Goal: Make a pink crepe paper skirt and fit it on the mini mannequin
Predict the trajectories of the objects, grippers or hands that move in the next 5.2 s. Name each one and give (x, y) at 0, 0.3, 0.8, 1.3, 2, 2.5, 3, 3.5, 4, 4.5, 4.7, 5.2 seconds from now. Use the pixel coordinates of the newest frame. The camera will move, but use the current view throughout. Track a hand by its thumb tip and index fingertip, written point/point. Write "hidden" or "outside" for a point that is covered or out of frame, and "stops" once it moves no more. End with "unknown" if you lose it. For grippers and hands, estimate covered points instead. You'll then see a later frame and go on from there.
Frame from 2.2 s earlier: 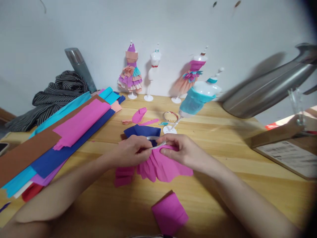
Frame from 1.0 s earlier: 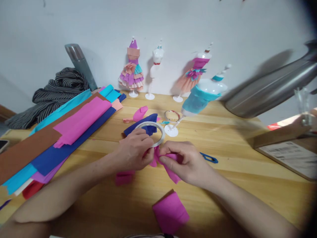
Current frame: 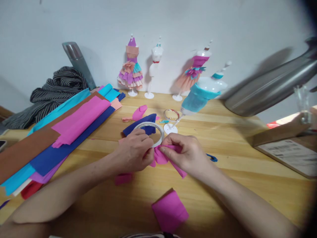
white tape roll: (149, 135) (149, 135) (149, 135) (150, 135) (145, 128) (145, 127) (149, 129) (149, 130) (150, 133) stops
pleated pink crepe paper skirt: (163, 157) (163, 160) (163, 156) (164, 156) (159, 141) (158, 141) (159, 150) (161, 151) (160, 156) stops
left hand: (149, 147)/(145, 156) (149, 146)/(145, 155) (149, 147)/(145, 156) (149, 149)/(145, 158) (144, 135)/(137, 142) (145, 134)/(138, 142) (145, 139)/(135, 146) (147, 143)/(139, 151) (148, 144)/(141, 151) (149, 145)/(141, 153) (148, 145)/(141, 153) (148, 147)/(142, 155)
right hand: (161, 146)/(166, 154) (159, 152)/(161, 160) (162, 147)/(167, 152) (161, 146)/(170, 150) (166, 148)/(168, 108) (166, 142)/(171, 112) (180, 122)/(172, 115) (169, 139)/(175, 140) (160, 148)/(161, 152) (160, 144)/(165, 149) (161, 143)/(166, 148) (156, 144)/(171, 147)

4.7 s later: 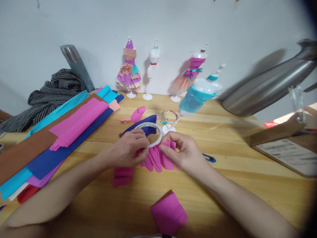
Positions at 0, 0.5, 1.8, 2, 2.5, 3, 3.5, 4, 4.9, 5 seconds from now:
white tape roll: (148, 135) (148, 136) (147, 135) (147, 135) (147, 134) (148, 134) (149, 135) (152, 142) (151, 136) (150, 136)
pleated pink crepe paper skirt: (158, 157) (157, 157) (154, 155) (154, 155) (155, 154) (155, 155) (157, 156) (161, 165) (157, 159) (156, 159)
left hand: (146, 147)/(138, 155) (146, 149)/(140, 157) (145, 145)/(135, 150) (144, 145)/(135, 150) (144, 144)/(135, 150) (145, 145)/(136, 151) (146, 147)/(137, 153) (145, 157)/(139, 162) (146, 146)/(134, 151) (146, 146)/(134, 151)
right hand: (158, 145)/(164, 150) (154, 145)/(168, 149) (158, 142)/(166, 150) (157, 142)/(165, 150) (157, 142)/(164, 150) (156, 144)/(162, 150) (155, 148)/(162, 151) (161, 157)/(159, 150) (159, 141)/(166, 145) (159, 143)/(166, 147)

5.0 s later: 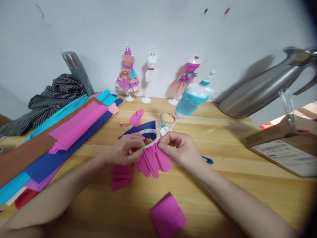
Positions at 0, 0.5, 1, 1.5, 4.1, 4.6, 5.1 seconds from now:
white tape roll: (148, 138) (147, 139) (148, 139) (149, 139) (80, 89) (103, 109) (126, 130)
pleated pink crepe paper skirt: (154, 161) (152, 161) (152, 161) (152, 160) (12, 108) (71, 131) (118, 150)
small navy crepe paper piece: (140, 129) (140, 129) (140, 129) (140, 129) (118, 134) (105, 143) (105, 143)
left hand: (144, 148)/(133, 153) (145, 149)/(134, 154) (145, 149)/(134, 154) (144, 150)/(134, 155) (32, 63)/(47, 99) unknown
right hand: (157, 145)/(163, 149) (160, 145)/(163, 153) (163, 143)/(164, 152) (158, 140)/(165, 150) (121, 117)/(124, 118) (129, 126)/(127, 126) (165, 152)/(162, 153)

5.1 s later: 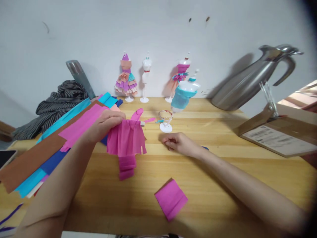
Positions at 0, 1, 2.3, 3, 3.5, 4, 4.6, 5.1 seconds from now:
white tape roll: (131, 122) hidden (155, 162) stops
pleated pink crepe paper skirt: (126, 138) (143, 145) (153, 185) stops
folded pink crepe paper sheet: (171, 199) (170, 160) (160, 142) (165, 148) (161, 144) (160, 143) (179, 135) (163, 150)
left hand: (122, 119)/(117, 130) (138, 128)/(130, 136) (165, 148)/(160, 149) (158, 146)/(151, 152) (155, 136)/(160, 138) (160, 145)/(159, 146) (156, 143)/(155, 139) (166, 150)/(168, 150)
right hand: (166, 144)/(163, 145) (169, 158)/(166, 153) (160, 148)/(160, 144) (170, 135)/(170, 144) (162, 144)/(169, 145) (168, 141)/(169, 136) (185, 129)/(186, 122) (167, 151)/(163, 130)

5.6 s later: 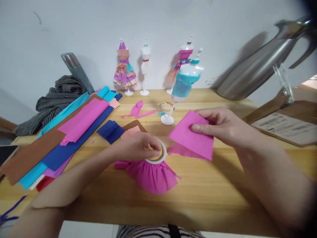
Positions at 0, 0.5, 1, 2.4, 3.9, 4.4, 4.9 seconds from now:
white tape roll: (155, 151) (158, 152) hidden (151, 135) (148, 130) (150, 128) (156, 90)
pleated pink crepe paper skirt: (153, 177) (159, 181) hidden (148, 165) (147, 157) (148, 157) (154, 121)
folded pink crepe paper sheet: (192, 136) (225, 155) (217, 151) (183, 166) (187, 151) (188, 158) (181, 126)
left hand: (160, 151)/(158, 155) (160, 164)/(155, 166) unknown
right hand: (188, 130)/(188, 131) (199, 140)/(210, 149) (217, 136)/(216, 143) (163, 144)/(172, 151) (173, 138)/(170, 137) (168, 136)/(172, 136) (168, 110)/(175, 114)

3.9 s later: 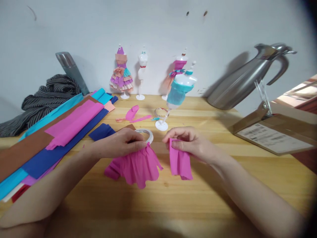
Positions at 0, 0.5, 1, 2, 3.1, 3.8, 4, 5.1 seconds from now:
white tape roll: (143, 138) (144, 136) (151, 102) (153, 113) (153, 114) (152, 113) (152, 113) (155, 114)
pleated pink crepe paper skirt: (140, 165) (142, 165) (148, 130) (146, 135) (147, 136) (147, 135) (147, 135) (144, 128)
folded pink crepe paper sheet: (180, 159) (181, 167) (175, 134) (176, 138) (175, 137) (174, 137) (173, 136) (183, 138)
left hand: (147, 145)/(133, 151) (149, 143)/(132, 149) (156, 110)/(137, 115) (155, 120)/(141, 123) (156, 120)/(142, 124) (157, 120)/(143, 122) (157, 122)/(142, 123) (155, 113)/(142, 121)
right hand: (167, 146)/(164, 144) (162, 144)/(166, 144) (163, 118)/(169, 122) (161, 120)/(171, 126) (157, 124)/(167, 129) (154, 123)/(169, 126) (152, 124)/(171, 124) (167, 113)/(175, 121)

